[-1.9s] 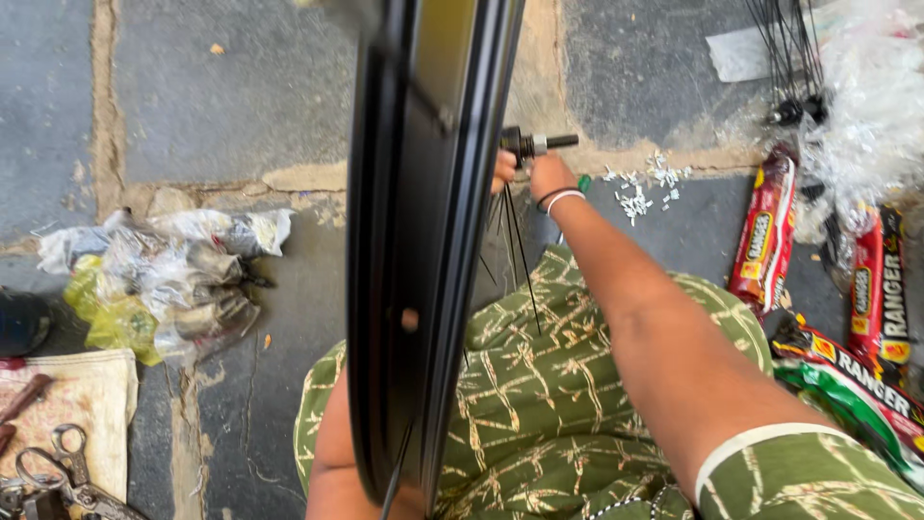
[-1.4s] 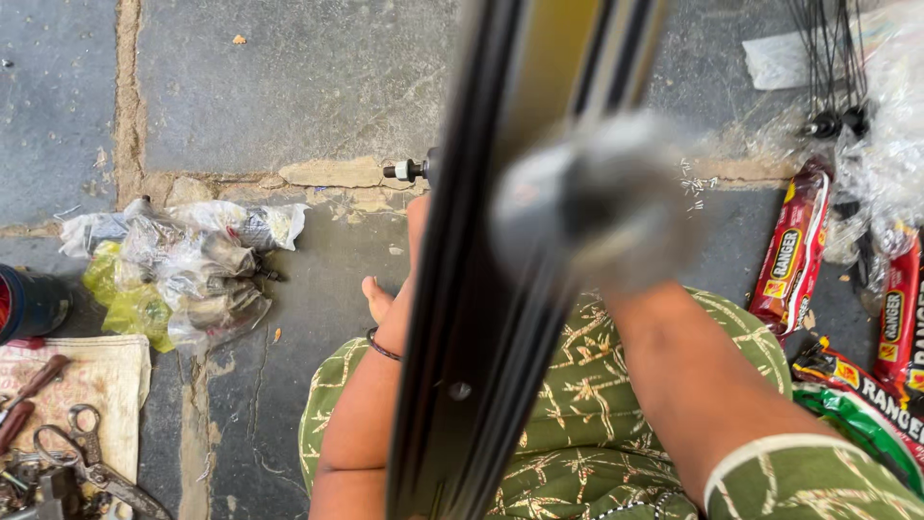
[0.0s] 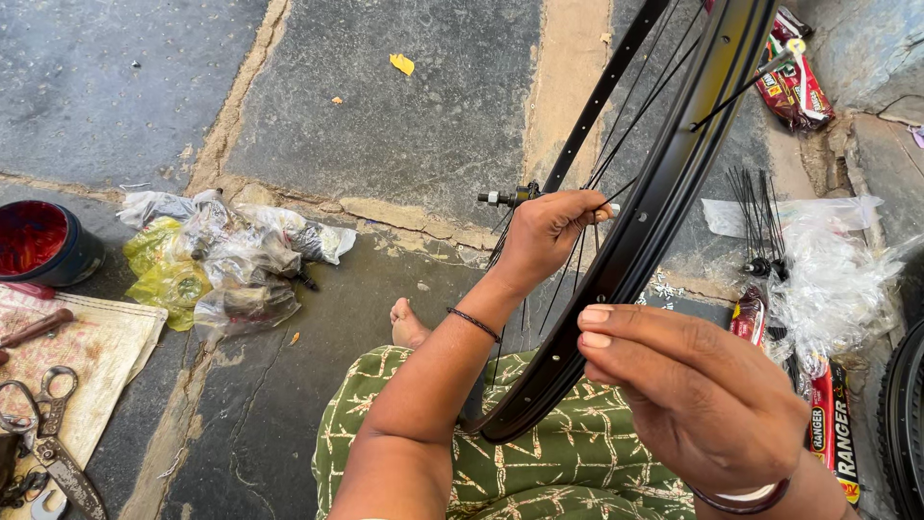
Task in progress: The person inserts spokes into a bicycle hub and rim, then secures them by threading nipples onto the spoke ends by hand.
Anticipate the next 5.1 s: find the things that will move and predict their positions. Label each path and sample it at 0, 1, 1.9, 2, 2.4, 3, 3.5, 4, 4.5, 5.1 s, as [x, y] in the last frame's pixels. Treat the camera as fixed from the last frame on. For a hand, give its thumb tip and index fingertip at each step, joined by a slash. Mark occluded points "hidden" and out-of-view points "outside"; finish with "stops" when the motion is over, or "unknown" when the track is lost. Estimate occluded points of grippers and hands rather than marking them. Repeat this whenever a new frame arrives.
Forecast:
black bicycle wheel with hub and spokes: [628, 209] [624, 205] [618, 214] [613, 212] [614, 213] [611, 211] [610, 216] [609, 218] [596, 222] [564, 199]
small silver spoke nipple: hidden hidden hidden [610, 362] [599, 364] [606, 354] [601, 359] [617, 350] [633, 342] hidden
left hand: [594, 212]/[604, 196] [595, 212]/[601, 194] [592, 217]/[602, 202] [591, 217]/[601, 200] [589, 217]/[599, 200] [587, 220]/[597, 202] [589, 220]/[597, 205] [587, 221]/[596, 204] [569, 224]/[579, 230] [513, 323]/[483, 272]
right hand: [589, 344]/[600, 331] [561, 360]/[575, 337] [559, 361]/[589, 342] [554, 362]/[613, 330] [547, 363]/[600, 337] [575, 407]/[615, 301] [566, 379]/[597, 336] [566, 384]/[592, 343] [555, 322]/[581, 301] [550, 316]/[579, 248]

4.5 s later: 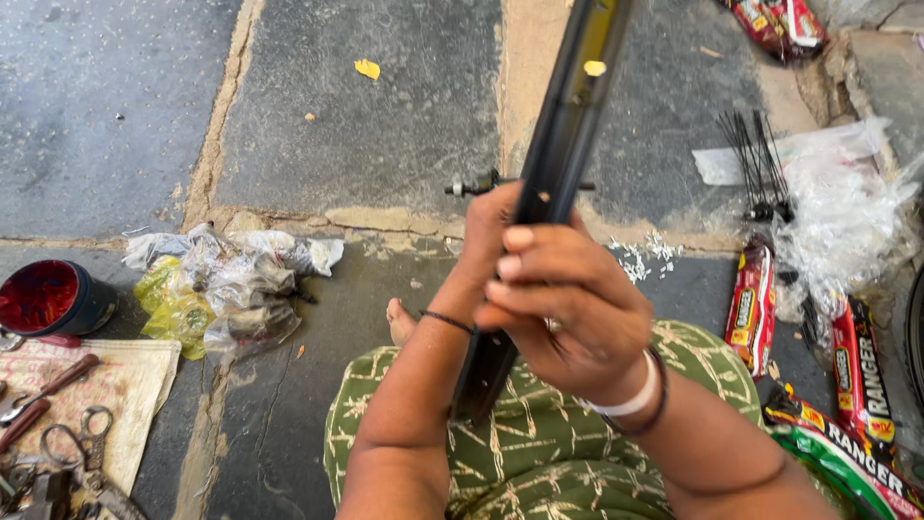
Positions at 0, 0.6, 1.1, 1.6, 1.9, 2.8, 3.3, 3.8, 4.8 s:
black bicycle wheel with hub and spokes: [541, 195] [508, 175] [533, 171] [533, 172] [538, 168] [543, 157] [557, 162] [559, 164] [553, 171]
left hand: [536, 196]/[549, 200] [478, 308]/[434, 265] [488, 177]/[452, 103] [510, 190]/[451, 123] [535, 203]/[479, 131] [521, 208]/[454, 140] [503, 204]/[450, 140] [476, 214]/[512, 189] [525, 203]/[514, 192]
right hand: [474, 313]/[495, 290] [500, 300]/[516, 228] [520, 286]/[517, 259] [440, 264]/[446, 229] [449, 222]/[438, 215] [427, 145]/[422, 105] [494, 282]/[496, 252] [541, 228]/[525, 169] [489, 231]/[494, 222]

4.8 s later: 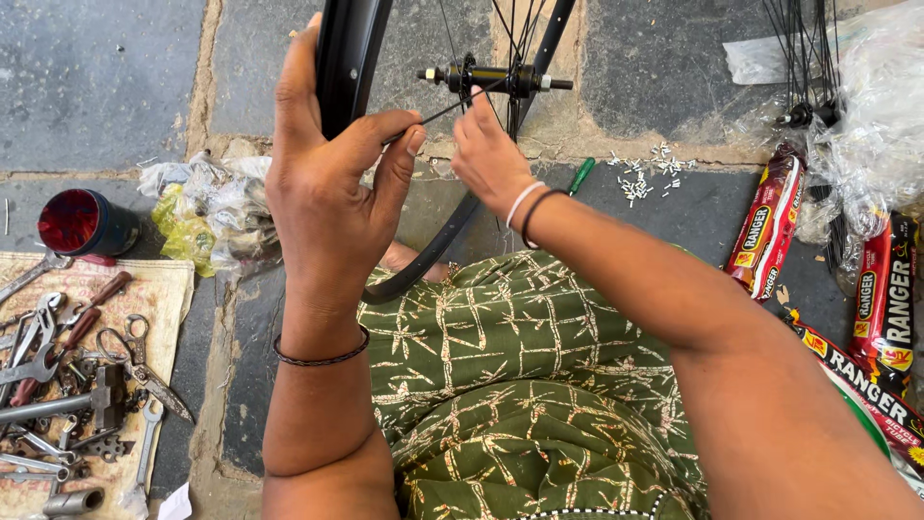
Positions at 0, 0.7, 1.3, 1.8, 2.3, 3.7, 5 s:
black bicycle wheel with hub and spokes: [455, 87] [464, 81] [460, 84] [469, 69] [455, 78] [493, 81] [475, 98]
left hand: [422, 129]/[409, 116] [422, 126]/[408, 121] [415, 128]/[402, 125] [431, 192]/[427, 135] [386, 202]/[390, 178] [422, 200]/[435, 224] [382, 176]/[429, 194]
right hand: [473, 154]/[480, 144] [510, 111]/[512, 105] [468, 198]/[463, 200] [495, 102]/[477, 89] [483, 106]/[482, 113] [518, 75]/[513, 83] [492, 83]/[482, 90]

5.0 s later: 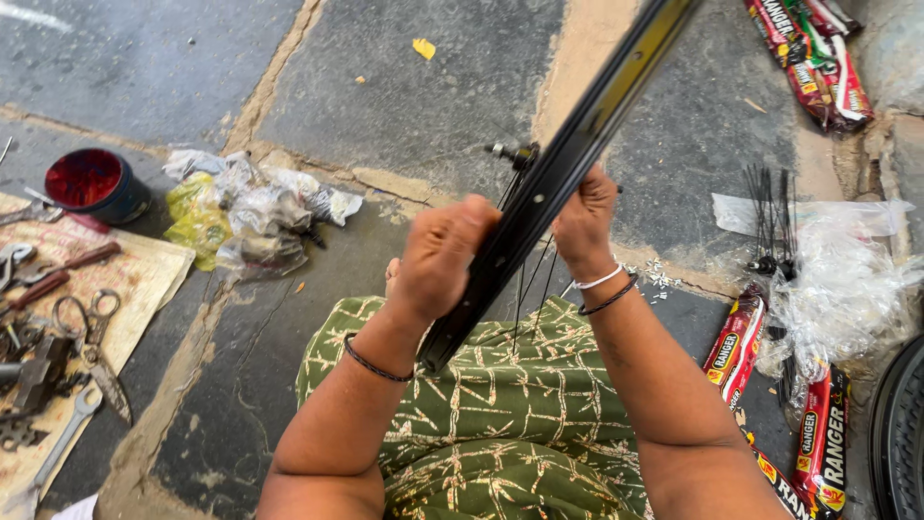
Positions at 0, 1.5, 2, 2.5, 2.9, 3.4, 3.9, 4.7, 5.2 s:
black bicycle wheel with hub and spokes: [556, 173] [563, 165] [531, 170] [540, 181] [563, 187] [570, 185] stops
left hand: [485, 206]/[508, 233] [576, 200]/[569, 201] [569, 206]/[567, 202] [544, 200]/[564, 193] [565, 215]/[571, 201] [573, 207]/[576, 187] [571, 209]/[573, 194] [576, 207]/[580, 183] [574, 205]/[577, 186]
right hand: [558, 168]/[548, 172] [637, 304]/[641, 303] [660, 298]/[665, 296] [755, 209]/[751, 205] [603, 140]/[574, 117] [542, 125]/[531, 120] [537, 162]/[541, 103] [532, 161]/[553, 111] [538, 150]/[548, 118]

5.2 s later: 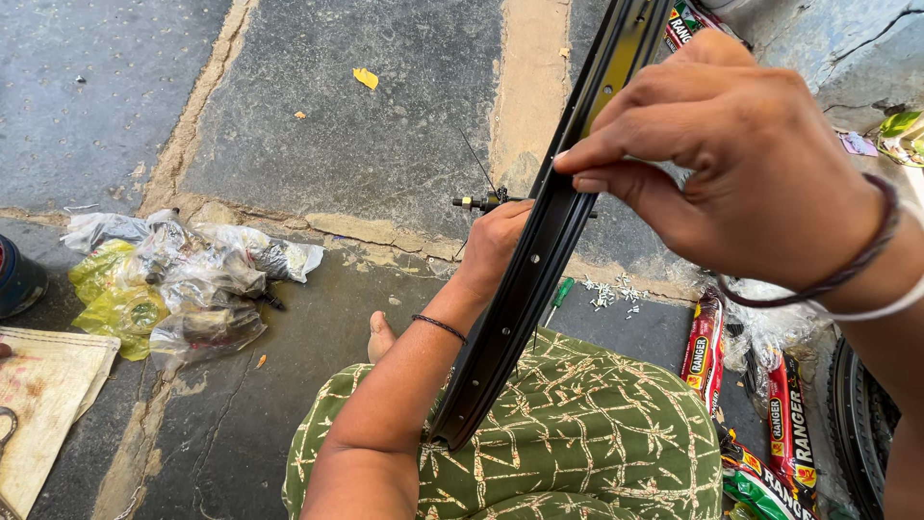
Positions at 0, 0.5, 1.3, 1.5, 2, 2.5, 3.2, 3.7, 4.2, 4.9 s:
black bicycle wheel with hub and spokes: [549, 211] [549, 210] [551, 208] [549, 207] [564, 202] [573, 199] [575, 191] stops
small silver spoke nipple: hidden hidden hidden hidden [608, 150] [626, 139] [647, 124] [661, 123] [653, 116] [653, 126]
left hand: [552, 235]/[553, 216] [552, 233]/[551, 216] [555, 232]/[557, 212] [554, 232]/[558, 209] [556, 222]/[561, 202] [550, 216]/[561, 202] stops
right hand: [576, 199]/[587, 166] [564, 193]/[601, 163] [565, 195]/[601, 159] [572, 191]/[589, 152] [673, 182]/[645, 167] [639, 349]/[627, 336] [587, 373]/[468, 345] [581, 377]/[468, 365] [551, 390]/[462, 365] [532, 392]/[488, 353]

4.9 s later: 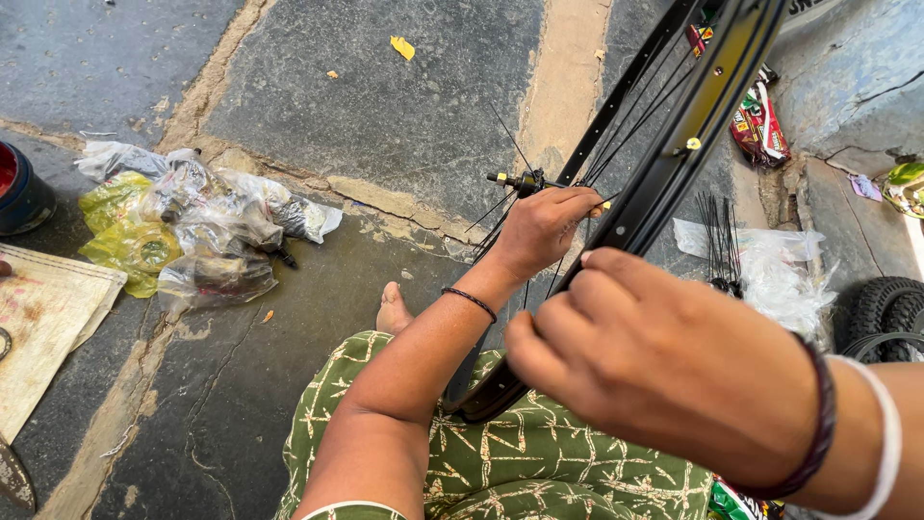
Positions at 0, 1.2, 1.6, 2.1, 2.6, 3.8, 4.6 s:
black bicycle wheel with hub and spokes: [614, 195] [613, 203] [603, 202] [566, 174] [616, 189] [630, 205] [643, 207]
small silver spoke nipple: [693, 143] [681, 162] [662, 128] [605, 0] hidden [707, 72] [711, 90]
left hand: [581, 211]/[597, 202] [576, 217]/[593, 206] [548, 213]/[560, 186] [552, 242]/[559, 148] [557, 241]/[597, 148] [565, 270]/[617, 191] [577, 279]/[627, 196]
right hand: [576, 360]/[539, 317] [576, 370]/[554, 334] [587, 321]/[560, 280] [653, 172]/[657, 137] [625, 200]/[609, 171] [579, 202]/[575, 186] [579, 210]/[592, 194]

